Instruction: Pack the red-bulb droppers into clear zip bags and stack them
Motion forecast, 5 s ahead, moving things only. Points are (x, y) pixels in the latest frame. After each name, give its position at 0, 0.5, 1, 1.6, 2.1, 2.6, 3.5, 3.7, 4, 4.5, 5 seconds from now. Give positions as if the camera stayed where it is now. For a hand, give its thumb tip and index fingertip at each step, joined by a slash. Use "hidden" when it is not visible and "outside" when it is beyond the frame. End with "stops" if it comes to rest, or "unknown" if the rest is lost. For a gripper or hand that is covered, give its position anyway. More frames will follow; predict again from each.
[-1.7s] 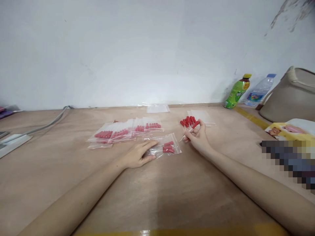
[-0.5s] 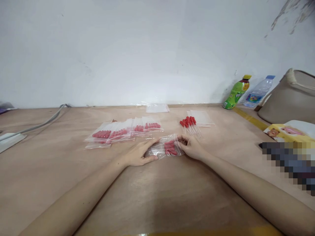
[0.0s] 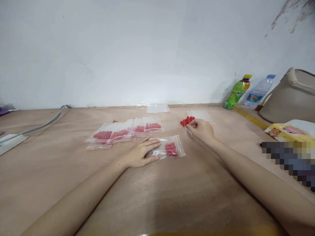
clear zip bag: (167, 147) (167, 149) (168, 149) (167, 149) (168, 148) (166, 148) (168, 120) (162, 125) stops
clear zip bag: (202, 116) (202, 116) (202, 116) (202, 116) (202, 116) (202, 116) (202, 116) (202, 116) (202, 116) (204, 117) (154, 152)
red-bulb dropper: hidden (187, 124) (188, 133) (184, 135) (170, 142) (165, 144) hidden hidden hidden hidden hidden
left hand: (158, 158)/(162, 144) (158, 160)/(163, 145) (158, 160)/(163, 145) (158, 160)/(163, 143) (158, 160)/(162, 141) (158, 160)/(163, 142) (145, 136)/(150, 129) (146, 137)/(149, 131) (147, 138)/(149, 131) (147, 139)/(149, 132) (139, 137)/(143, 127)
right hand: (188, 125)/(189, 128) (185, 123)/(188, 128) (185, 128)/(195, 118) (188, 131)/(190, 129) (179, 142)/(175, 141) (175, 137)/(177, 139) (174, 120)/(174, 119) (166, 128)/(165, 129) (187, 120)/(188, 124) (202, 123)/(204, 125) (171, 164)/(171, 166)

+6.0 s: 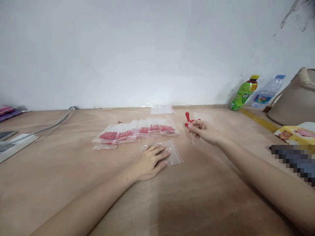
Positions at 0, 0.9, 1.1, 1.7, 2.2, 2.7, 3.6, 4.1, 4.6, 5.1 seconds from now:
red-bulb dropper: (190, 123) (188, 138) (188, 139) (188, 138) (190, 138) (189, 138) (180, 152) (177, 150) (171, 152) (172, 154)
left hand: (167, 163)/(171, 153) (166, 162)/(171, 153) (166, 162)/(171, 153) (166, 163)/(175, 153) (166, 163)/(175, 152) (166, 163)/(175, 152) (169, 162)/(173, 148) (160, 160)/(164, 147) (159, 156)/(165, 149) (158, 157)/(164, 146)
right hand: (187, 127)/(189, 128) (185, 136)/(192, 128) (186, 136)/(193, 128) (186, 136)/(193, 127) (187, 135)/(195, 126) (186, 136)/(193, 128) (186, 151)/(187, 148) (180, 151)/(183, 148) (177, 145)/(177, 146) (179, 144)/(183, 146)

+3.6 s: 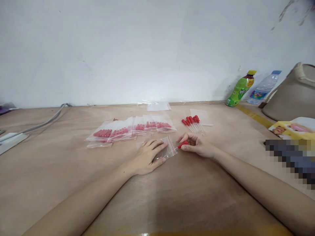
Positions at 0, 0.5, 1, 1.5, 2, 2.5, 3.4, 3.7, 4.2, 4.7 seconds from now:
red-bulb dropper: (176, 149) (173, 147) (167, 149) (168, 150) (168, 152) (168, 152) (168, 152) (168, 152) (168, 152) hidden
red-bulb dropper: hidden hidden hidden hidden hidden (188, 123) (175, 142) (170, 146) (166, 148) hidden
left hand: (166, 159)/(169, 145) (156, 158)/(161, 145) (155, 153)/(162, 146) (154, 154)/(160, 143) (155, 156)/(162, 150) (154, 156)/(162, 150) (155, 156)/(161, 144) stops
right hand: (183, 148)/(183, 145) (176, 148)/(179, 145) (174, 141)/(174, 143) (175, 141)/(180, 142) (192, 122)/(194, 122) (186, 120)/(189, 117) (181, 142)/(182, 140) (179, 144)/(178, 142) (177, 142)/(176, 144) (201, 122)/(204, 120)

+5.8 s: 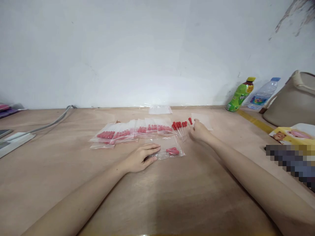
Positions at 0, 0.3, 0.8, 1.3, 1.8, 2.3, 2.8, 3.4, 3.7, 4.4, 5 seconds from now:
red-bulb dropper: (192, 126) (193, 131) (182, 140) (172, 148) (167, 149) hidden hidden hidden hidden hidden hidden
red-bulb dropper: hidden (191, 128) (191, 128) (191, 128) (191, 128) (190, 126) (190, 130) (194, 134) (180, 139) (170, 147) (169, 148)
right hand: (190, 126)/(193, 122) (190, 131)/(199, 119) (185, 137)/(186, 136) (177, 148)/(176, 143) (175, 145)/(175, 146) (187, 127)/(192, 123) (187, 122)/(190, 121) (196, 128)/(200, 127) (188, 134)/(188, 133) (177, 142)/(178, 144) (188, 129)/(190, 127)

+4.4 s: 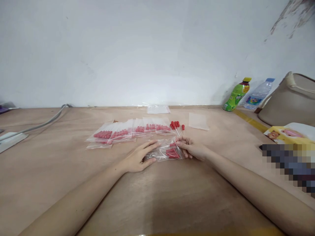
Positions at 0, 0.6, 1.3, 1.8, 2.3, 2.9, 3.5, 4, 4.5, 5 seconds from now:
clear zip bag: (165, 149) (165, 150) (166, 153) (166, 153) (166, 153) (165, 153) (166, 152) (171, 141) (158, 147) (128, 129)
red-bulb dropper: (183, 131) (183, 131) (193, 135) (183, 140) (175, 148) (166, 148) hidden hidden hidden hidden
left hand: (155, 160)/(161, 144) (154, 160)/(160, 146) (155, 164)/(162, 150) (155, 164)/(161, 145) (155, 164)/(160, 144) (156, 164)/(161, 144) (155, 164)/(162, 147) (154, 149)/(155, 137) (159, 144)/(156, 136) (128, 127)/(124, 117)
right hand: (175, 142)/(176, 143) (186, 128)/(188, 127) (193, 128)/(193, 124) (189, 135)/(191, 132) (180, 148)/(183, 146) (176, 146)/(173, 146) (176, 143)/(177, 142) (182, 136)/(180, 135) (170, 153)/(172, 161) (189, 127)/(191, 123)

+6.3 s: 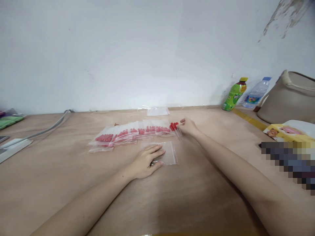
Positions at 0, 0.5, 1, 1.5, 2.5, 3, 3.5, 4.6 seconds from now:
red-bulb dropper: (178, 128) (179, 129) (188, 135) (188, 138) (169, 150) (166, 156) stops
red-bulb dropper: hidden hidden (178, 131) (178, 131) (178, 131) (178, 131) (178, 131) (190, 137)
left hand: (163, 163)/(166, 151) (162, 162)/(166, 151) (162, 162)/(166, 151) (161, 161)/(165, 151) (161, 159)/(163, 142) (157, 160)/(162, 151) (157, 161)/(163, 154) (157, 161)/(163, 150)
right hand: (178, 126)/(179, 124) (177, 128)/(181, 126) (189, 132)/(191, 126) (190, 134)/(195, 129) (174, 152)/(175, 148) (175, 155)/(176, 156) (179, 128)/(182, 128) (192, 134)/(196, 130)

